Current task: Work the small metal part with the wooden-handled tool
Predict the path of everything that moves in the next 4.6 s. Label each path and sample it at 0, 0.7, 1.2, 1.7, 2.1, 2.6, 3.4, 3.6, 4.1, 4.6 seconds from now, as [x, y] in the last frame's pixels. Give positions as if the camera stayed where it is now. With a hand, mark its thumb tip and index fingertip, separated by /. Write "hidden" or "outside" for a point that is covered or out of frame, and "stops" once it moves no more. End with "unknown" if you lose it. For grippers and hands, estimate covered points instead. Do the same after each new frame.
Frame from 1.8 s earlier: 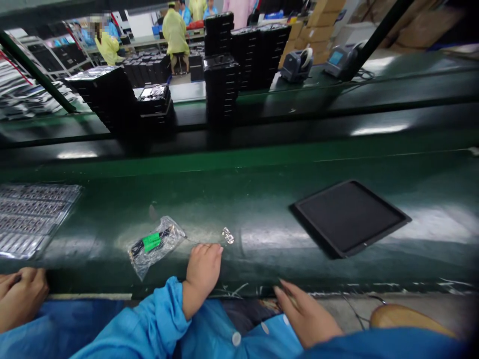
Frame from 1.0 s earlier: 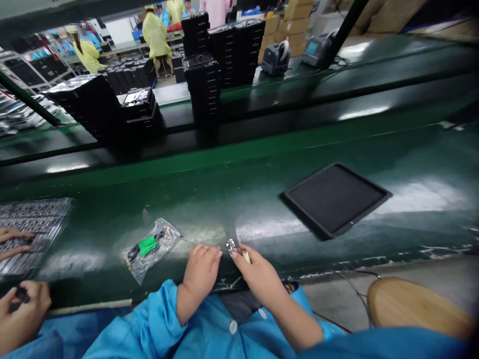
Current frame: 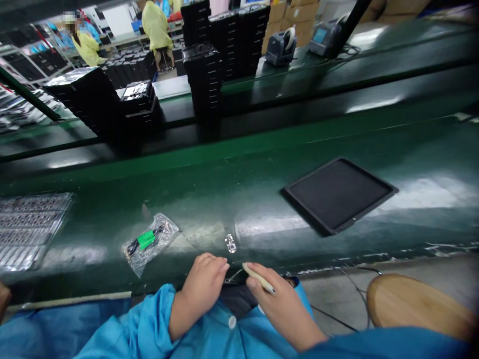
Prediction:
small metal part: [231, 242] [231, 242] [231, 242] [231, 242] [231, 242] [231, 242] [233, 249] [234, 250] [235, 254] [233, 255]
wooden-handled tool: [258, 278] [253, 272] [253, 256] [245, 241] [245, 242] [244, 241] [233, 240] [231, 236] [255, 276] [245, 262]
left hand: [225, 266]/[228, 263] [230, 270]/[235, 266] [223, 247]/[226, 249] [223, 247]/[225, 248] [223, 246]/[226, 246] [224, 247]/[226, 249] [224, 248]/[227, 248] [223, 246]/[225, 246] [228, 255]/[232, 254] [225, 257]/[229, 257]
right hand: [246, 279]/[241, 271] [238, 263]/[238, 255] [262, 235]/[252, 235] [248, 233]/[250, 229] [249, 234]/[248, 230] [248, 236]/[246, 231] [227, 233]/[227, 236] [226, 231]/[223, 234] [240, 254]/[240, 239] [235, 256]/[235, 247]

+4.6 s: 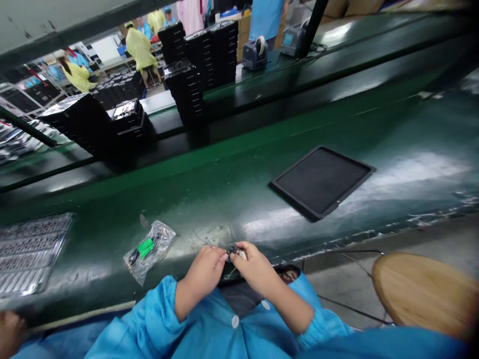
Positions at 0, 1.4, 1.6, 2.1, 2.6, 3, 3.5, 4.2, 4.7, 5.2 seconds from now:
wooden-handled tool: [243, 258] [246, 263] [246, 264] [249, 271] [250, 272] [250, 271] [252, 272] [246, 268] [250, 274] [251, 274]

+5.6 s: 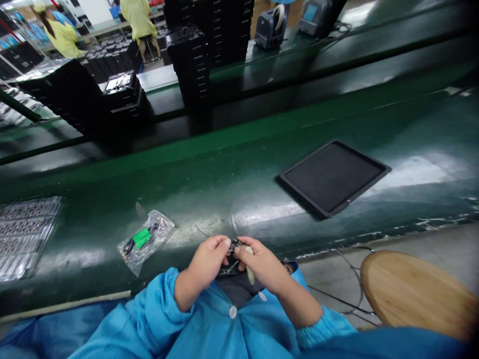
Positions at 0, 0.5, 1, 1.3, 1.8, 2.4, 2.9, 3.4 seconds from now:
small metal part: [234, 246] [233, 245] [240, 253] stops
wooden-handled tool: [249, 268] [249, 269] [264, 249] [262, 249] stops
left hand: [230, 240]/[232, 246] [233, 239]/[235, 246] [240, 242]/[236, 252] [240, 243]/[237, 254] stops
right hand: [234, 247]/[233, 240] [233, 245]/[235, 235] [289, 226]/[277, 226] [287, 225]/[273, 226] [285, 225]/[269, 228] [283, 224]/[268, 227] [282, 224]/[268, 227] [287, 226]/[268, 228]

